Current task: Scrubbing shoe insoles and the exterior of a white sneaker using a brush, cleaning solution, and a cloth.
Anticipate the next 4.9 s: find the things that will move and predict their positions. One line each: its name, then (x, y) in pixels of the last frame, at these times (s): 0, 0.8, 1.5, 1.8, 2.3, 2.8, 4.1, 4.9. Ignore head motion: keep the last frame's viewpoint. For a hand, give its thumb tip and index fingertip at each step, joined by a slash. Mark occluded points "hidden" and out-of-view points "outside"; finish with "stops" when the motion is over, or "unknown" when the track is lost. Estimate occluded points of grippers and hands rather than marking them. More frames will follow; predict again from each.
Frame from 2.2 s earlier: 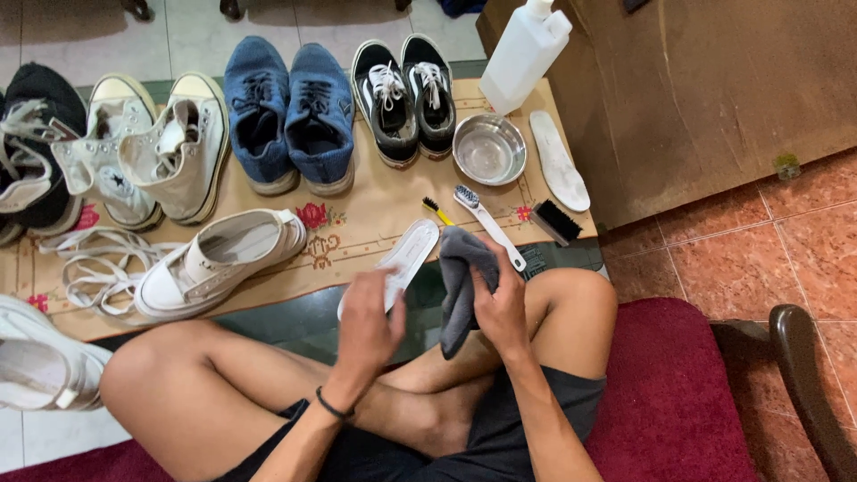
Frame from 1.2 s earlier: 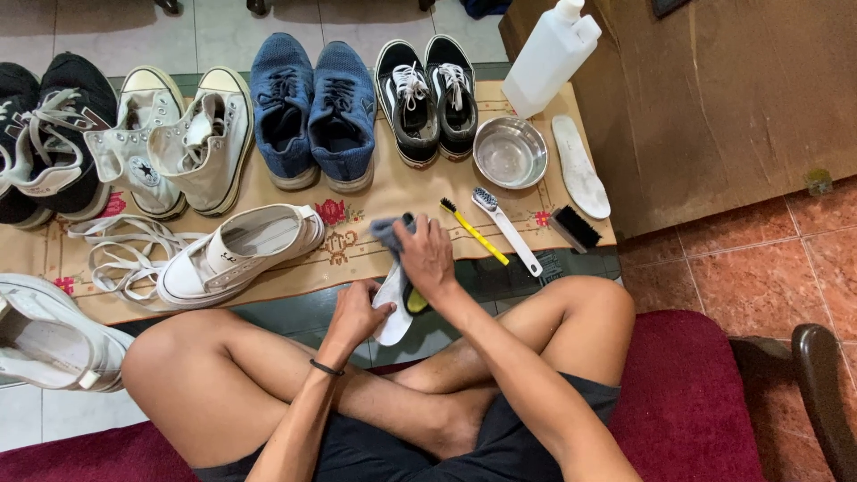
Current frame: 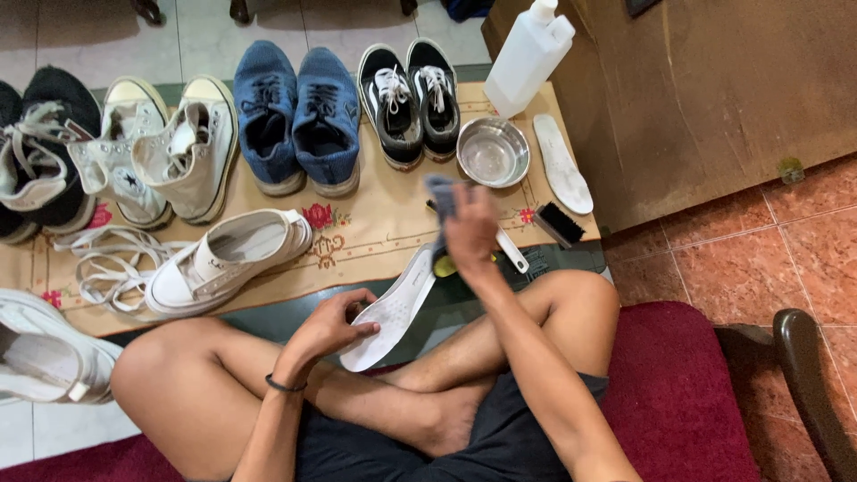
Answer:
white insole: (394, 308) (443, 315) (530, 202) (614, 131) (552, 151) (538, 167) (529, 170) (525, 173)
grey and yellow cloth: (443, 214) (647, 392) stops
left hand: (375, 326)/(377, 310) (416, 323)/(420, 317) (450, 303)/(450, 270) (471, 386)/(485, 349) (453, 348)/(469, 328) (450, 347)/(464, 329) (404, 270)/(403, 266) (291, 240)/(286, 232)
right hand: (453, 216)/(453, 191) (481, 355)/(486, 291) (547, 266)/(555, 252) (622, 186)/(629, 174) (572, 184)/(573, 175) (547, 189)/(549, 179) (532, 205)/(551, 188) (520, 204)/(520, 192)

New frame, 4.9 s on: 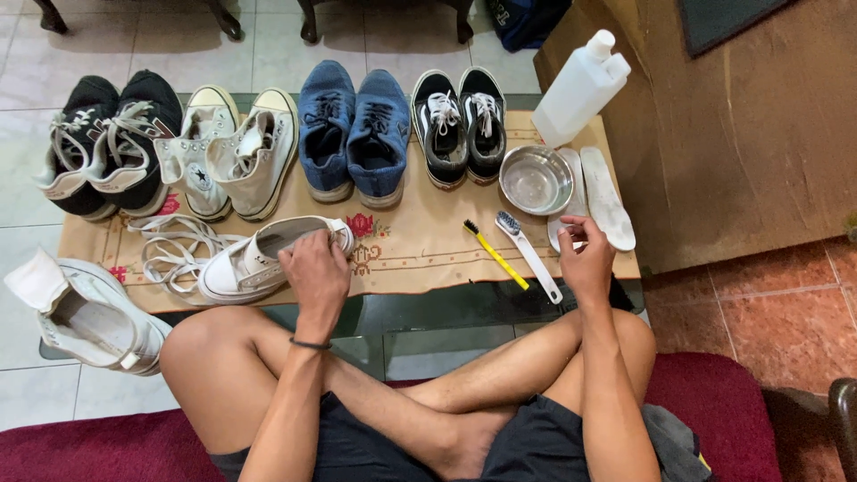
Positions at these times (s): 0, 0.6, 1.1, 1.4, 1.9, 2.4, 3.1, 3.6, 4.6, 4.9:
white low-top sneaker without laces: (270, 261) (440, 284) (454, 291) (462, 286) (460, 282) (469, 277) (493, 284) (480, 292) (443, 271) (450, 277)
left hand: (336, 244)/(332, 236) (407, 276)/(415, 261) (424, 295)/(442, 274) (380, 271)/(419, 262) (352, 270)/(388, 242) (379, 260)/(395, 240) (408, 272)/(420, 250) (435, 302)/(428, 257) (388, 271)/(394, 275) (409, 272)/(413, 275)
right hand: (561, 232)/(562, 220) (447, 338)/(469, 248) (459, 338)/(466, 265) (480, 313)/(480, 262) (495, 274)/(463, 255) (511, 265)/(468, 258) (531, 264)/(484, 258) (548, 292)/(512, 280) (523, 247)/(496, 230) (514, 261)/(509, 233)

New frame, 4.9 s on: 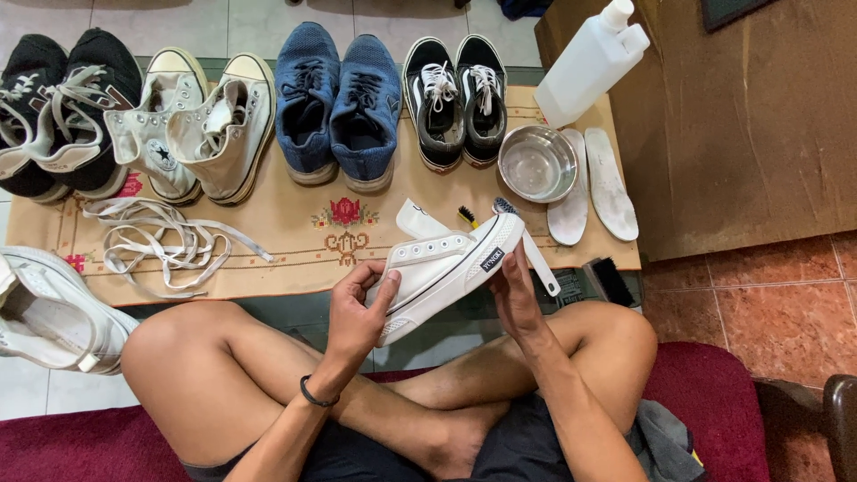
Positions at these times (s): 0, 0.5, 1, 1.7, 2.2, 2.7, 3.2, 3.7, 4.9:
grey and yellow cloth: (666, 440) (666, 440) (666, 440) (666, 440) (666, 440) (666, 440) (653, 461) (696, 451) (554, 362)
white low-top sneaker without laces: (443, 274) (449, 294) (370, 265) (407, 263) (427, 272) (399, 271) (395, 280) (397, 278) (385, 291)
left hand: (398, 271)/(403, 273) (422, 290)/(431, 295) (363, 264)/(360, 261) (405, 285)/(400, 274) (440, 318)/(431, 280) (327, 237)/(397, 244) (373, 246)/(390, 241) (385, 262)/(390, 255) (517, 366)/(514, 369)
right hand: (511, 256)/(506, 223) (513, 252)/(502, 213) (491, 246)/(465, 219) (460, 271)/(450, 233) (464, 269)/(467, 234) (441, 274)/(437, 248) (663, 424)/(699, 428) (734, 449)/(730, 434) (581, 405)/(592, 382)

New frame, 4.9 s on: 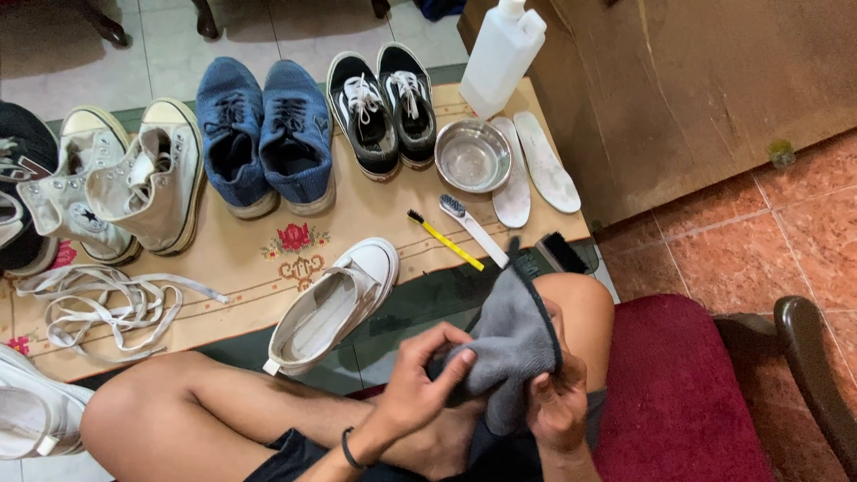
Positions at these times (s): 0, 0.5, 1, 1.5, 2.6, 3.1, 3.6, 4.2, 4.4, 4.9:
grey and yellow cloth: (506, 341) (503, 346) (540, 244) (518, 207) (427, 265) (409, 305) (411, 309) (409, 299) (408, 300) (413, 313)
white low-top sneaker without laces: (333, 307) (333, 307) (331, 303) (339, 298) (320, 294) (334, 298) stops
left hand: (473, 352)/(472, 356) (479, 362)/(476, 358) (357, 273)/(332, 273) (338, 245)/(372, 255) (354, 294)/(354, 269) (378, 297)/(379, 274) (362, 286)/(363, 275) (366, 279)/(364, 278) stops
right hand: (541, 377)/(548, 352) (478, 341)/(473, 347) (518, 200)/(503, 178) (494, 181)/(480, 168) (433, 249)/(432, 220) (410, 300)/(391, 276) (408, 299)/(400, 278) (408, 297)/(395, 271) (411, 298)/(393, 267) (417, 314)/(405, 282)

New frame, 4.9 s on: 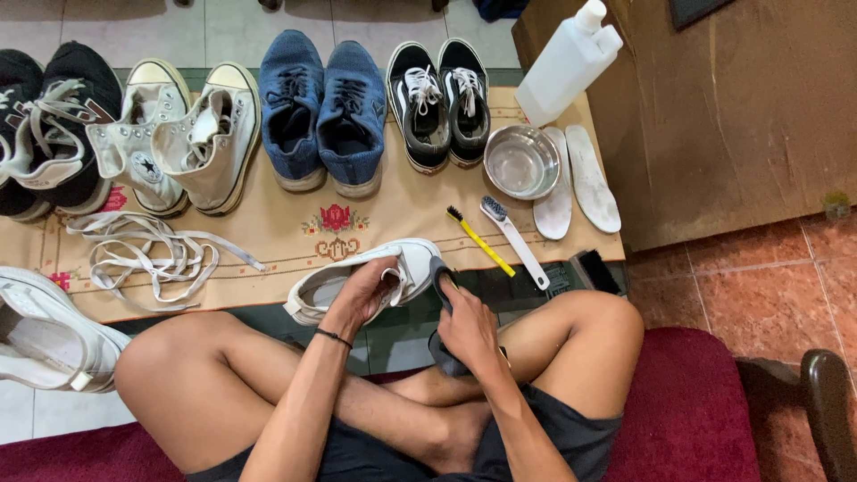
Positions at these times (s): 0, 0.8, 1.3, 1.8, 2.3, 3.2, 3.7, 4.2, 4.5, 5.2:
grey and yellow cloth: (449, 311) (446, 313) (448, 305) (445, 299) (442, 291) (442, 285) (445, 287) (447, 308) (441, 288) (449, 300)
right hand: (447, 312)/(438, 278) (446, 312)/(437, 278) (449, 307)/(440, 272) (447, 295)/(439, 261) (442, 286)/(437, 253) (444, 281)/(436, 248) (446, 287)/(438, 252) (446, 305)/(439, 279) (439, 284)/(432, 250) (441, 311)/(427, 275)

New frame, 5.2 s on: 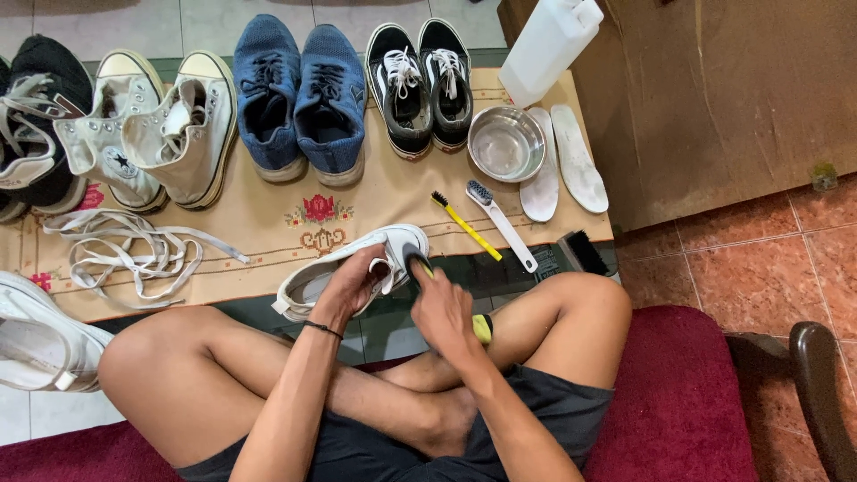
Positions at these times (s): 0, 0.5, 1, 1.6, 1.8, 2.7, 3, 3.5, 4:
grey and yellow cloth: (435, 288) (427, 263) (419, 261) (429, 286) (417, 259) (419, 268) (423, 267) (416, 263) (414, 262)
right hand: (427, 299)/(412, 264) (417, 276)/(404, 240) (413, 281)/(398, 242) (430, 304)/(408, 268) (411, 273)/(395, 237) (412, 275)/(395, 242) (417, 273)/(401, 243) (409, 264)/(388, 236) (410, 254)/(386, 234)

